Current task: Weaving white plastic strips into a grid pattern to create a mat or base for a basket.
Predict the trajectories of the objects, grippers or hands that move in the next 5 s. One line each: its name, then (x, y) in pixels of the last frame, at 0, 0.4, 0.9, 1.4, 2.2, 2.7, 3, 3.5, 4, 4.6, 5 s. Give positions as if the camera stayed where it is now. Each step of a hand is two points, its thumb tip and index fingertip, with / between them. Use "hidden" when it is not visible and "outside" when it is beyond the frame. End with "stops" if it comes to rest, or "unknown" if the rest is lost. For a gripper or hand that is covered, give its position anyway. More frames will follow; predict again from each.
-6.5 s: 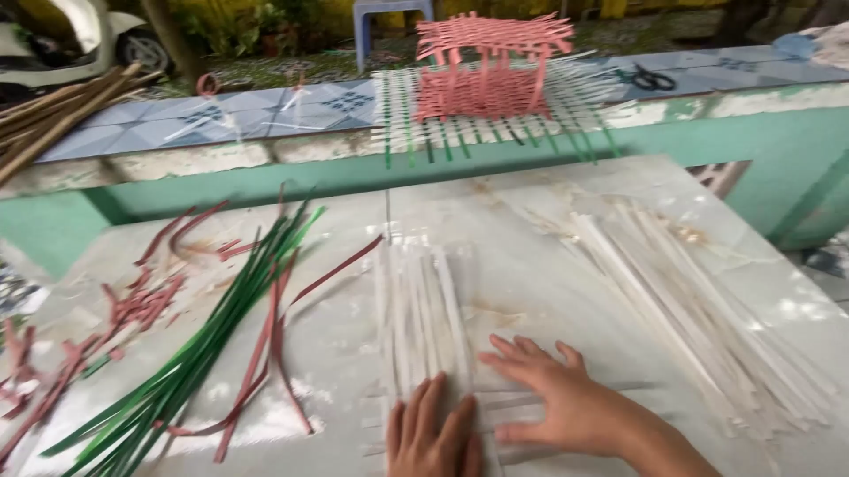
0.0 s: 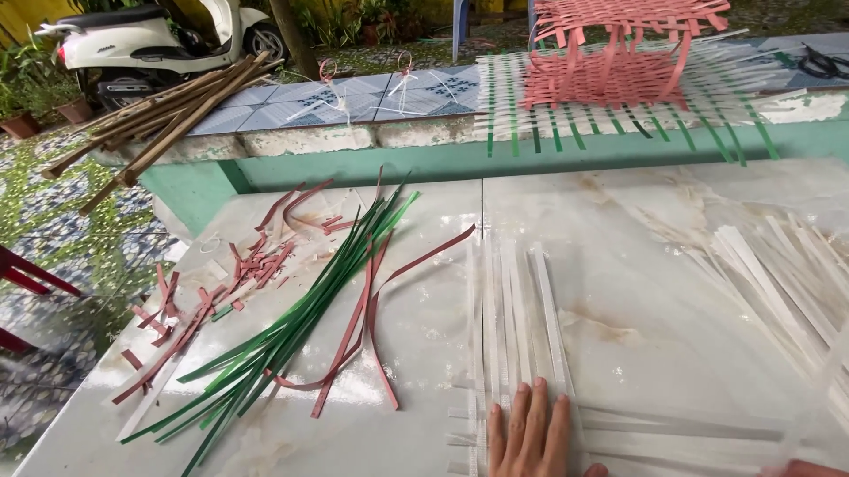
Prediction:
white plastic strip: hidden (720, 241) (689, 244) (686, 243) (632, 319) (625, 333) (631, 318) (669, 308) (693, 301) (701, 319) (724, 324)
left hand: (608, 466)/(564, 400) (604, 465)/(565, 406) (602, 461)/(568, 406) (602, 463)/(569, 406) (606, 460)/(572, 406) (602, 457)/(573, 406) (590, 451)/(574, 407) (588, 452)/(573, 407) (601, 456)/(572, 405) outside/(572, 404) outside/(575, 404)

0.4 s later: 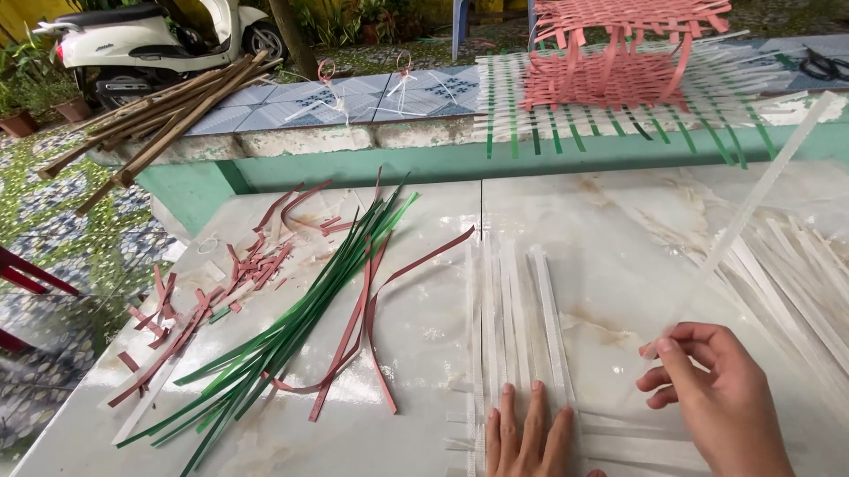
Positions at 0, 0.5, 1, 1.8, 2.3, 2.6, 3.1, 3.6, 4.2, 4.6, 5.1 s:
white plastic strip: (723, 245) (692, 248) (689, 247) (634, 323) (627, 336) (632, 322) (671, 312) (695, 305) (703, 323) (727, 328) (695, 340)
left hand: (606, 471)/(566, 411) (604, 468)/(569, 410) (604, 469)/(570, 411) (608, 467)/(573, 411) (603, 464)/(574, 411) (591, 457)/(575, 412) (589, 458)/(574, 412) (602, 462)/(573, 410) outside/(573, 408) outside/(576, 408) outside/(578, 409)
right hand: (664, 342)/(664, 349) (643, 333)/(646, 337) (641, 352)/(641, 361) (647, 365)/(642, 351) (636, 376)/(631, 359) (639, 385)/(648, 397) (655, 394)/(667, 407) (668, 396)/(680, 409) (686, 407)/(698, 420) (687, 409)/(699, 422) (677, 421)/(694, 433)

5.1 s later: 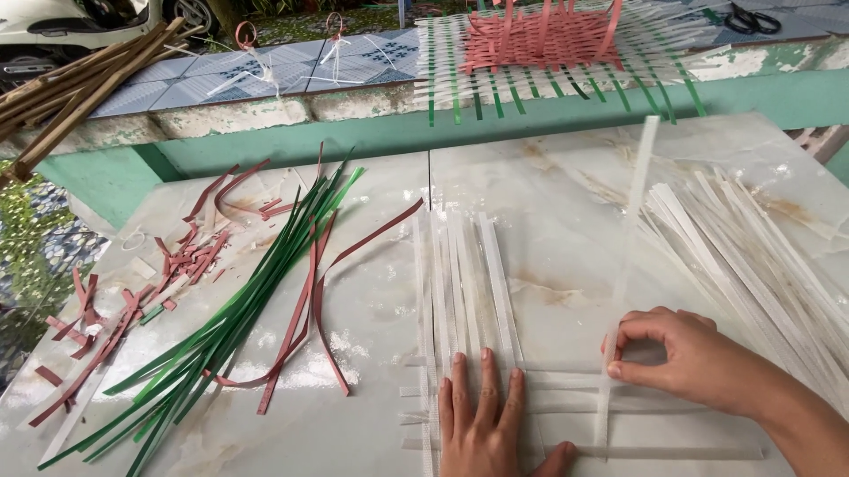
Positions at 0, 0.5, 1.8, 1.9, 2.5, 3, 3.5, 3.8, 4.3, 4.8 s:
white plastic strip: (621, 291) (601, 318) (519, 333) (519, 333) (519, 333) (521, 333) (518, 326) stops
left hand: (575, 444)/(519, 370) (569, 436)/(518, 370) (526, 428)/(521, 372) (526, 428)/(521, 373) (523, 427)/(522, 374) (524, 431)/(522, 373) (526, 423)/(523, 373) (529, 420)/(524, 375) (467, 410)/(440, 356) (464, 405)/(424, 365)
right hand: (608, 369)/(623, 379) (594, 446)/(597, 325) (559, 457)/(562, 338) (575, 454)/(581, 345) (588, 444)/(588, 341) (555, 459)/(551, 348) (554, 447)/(554, 365) (553, 437)/(549, 368) (559, 422)/(567, 355) (554, 422)/(561, 355)

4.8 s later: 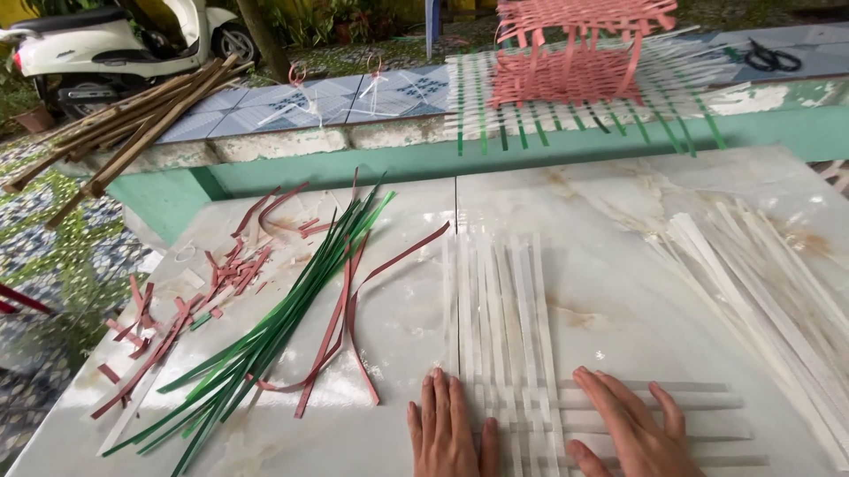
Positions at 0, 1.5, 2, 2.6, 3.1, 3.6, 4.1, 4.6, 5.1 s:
white plastic strip: hidden hidden hidden hidden (752, 328) (640, 230) (642, 237) (601, 304) (597, 307)
left hand: (489, 420)/(452, 379) (543, 454)/(533, 423) (547, 447)/(528, 423) (537, 444)/(532, 428) (530, 452)/(519, 433) (574, 463)/(532, 389) (572, 462)/(533, 391) (571, 458)/(552, 406) (571, 459)/(550, 406)
right hand: (577, 440)/(584, 374) (754, 390)/(754, 374) (809, 354)/(810, 365) (846, 346)/outside (748, 372)/(727, 356) (608, 311)/(602, 290) (614, 318)/(604, 326) (602, 330)/(603, 318) (600, 363)/(608, 365)

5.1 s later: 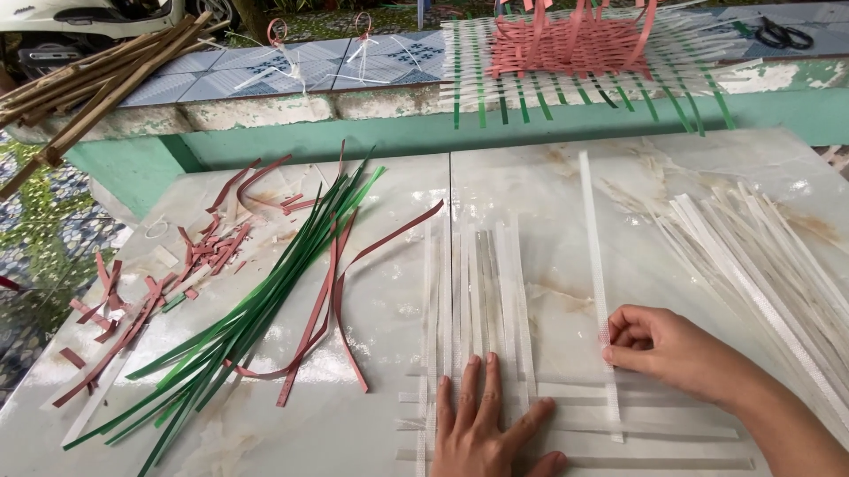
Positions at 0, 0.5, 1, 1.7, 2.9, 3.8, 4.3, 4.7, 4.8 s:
white plastic strip: (600, 294) (596, 332) (604, 328) (591, 350) (539, 352) (548, 355) (546, 348) stops
left hand: (570, 454)/(548, 399) (577, 470)/(550, 399) (579, 473)/(551, 397) (573, 467)/(537, 390) (548, 447)/(524, 388) (456, 460)/(482, 412) (452, 453)/(474, 419) (524, 435)/(483, 359) (532, 449)/(467, 358)
right hand: (601, 353)/(609, 355) (609, 355)/(604, 348) (608, 362)/(621, 369) (603, 357)/(631, 371) outside/(540, 362) (581, 470)/(577, 372) (580, 465)/(580, 378) stops

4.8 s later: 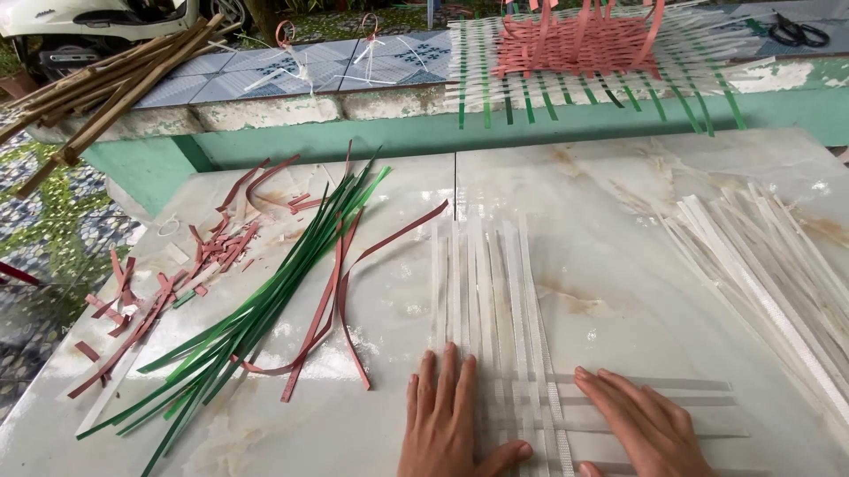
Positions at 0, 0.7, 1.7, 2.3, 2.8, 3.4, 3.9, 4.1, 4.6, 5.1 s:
white plastic strip: hidden hidden hidden hidden outside (653, 220) (622, 244) (609, 301) (613, 302) (703, 293)
left hand: (531, 448)/(468, 356) (521, 434)/(480, 366) (516, 429)/(487, 377) (512, 424)/(486, 377) (514, 424)/(488, 379) (585, 435)/(556, 386) (566, 420)/(554, 387) stops
right hand: (577, 464)/(580, 380) (576, 461)/(580, 398) (799, 374)/(805, 363) (834, 365)/(844, 361) outside (624, 324)/(621, 314) (613, 329)/(611, 330) (620, 332)/(612, 326) (624, 357)/(637, 362) (673, 372)/(686, 376)

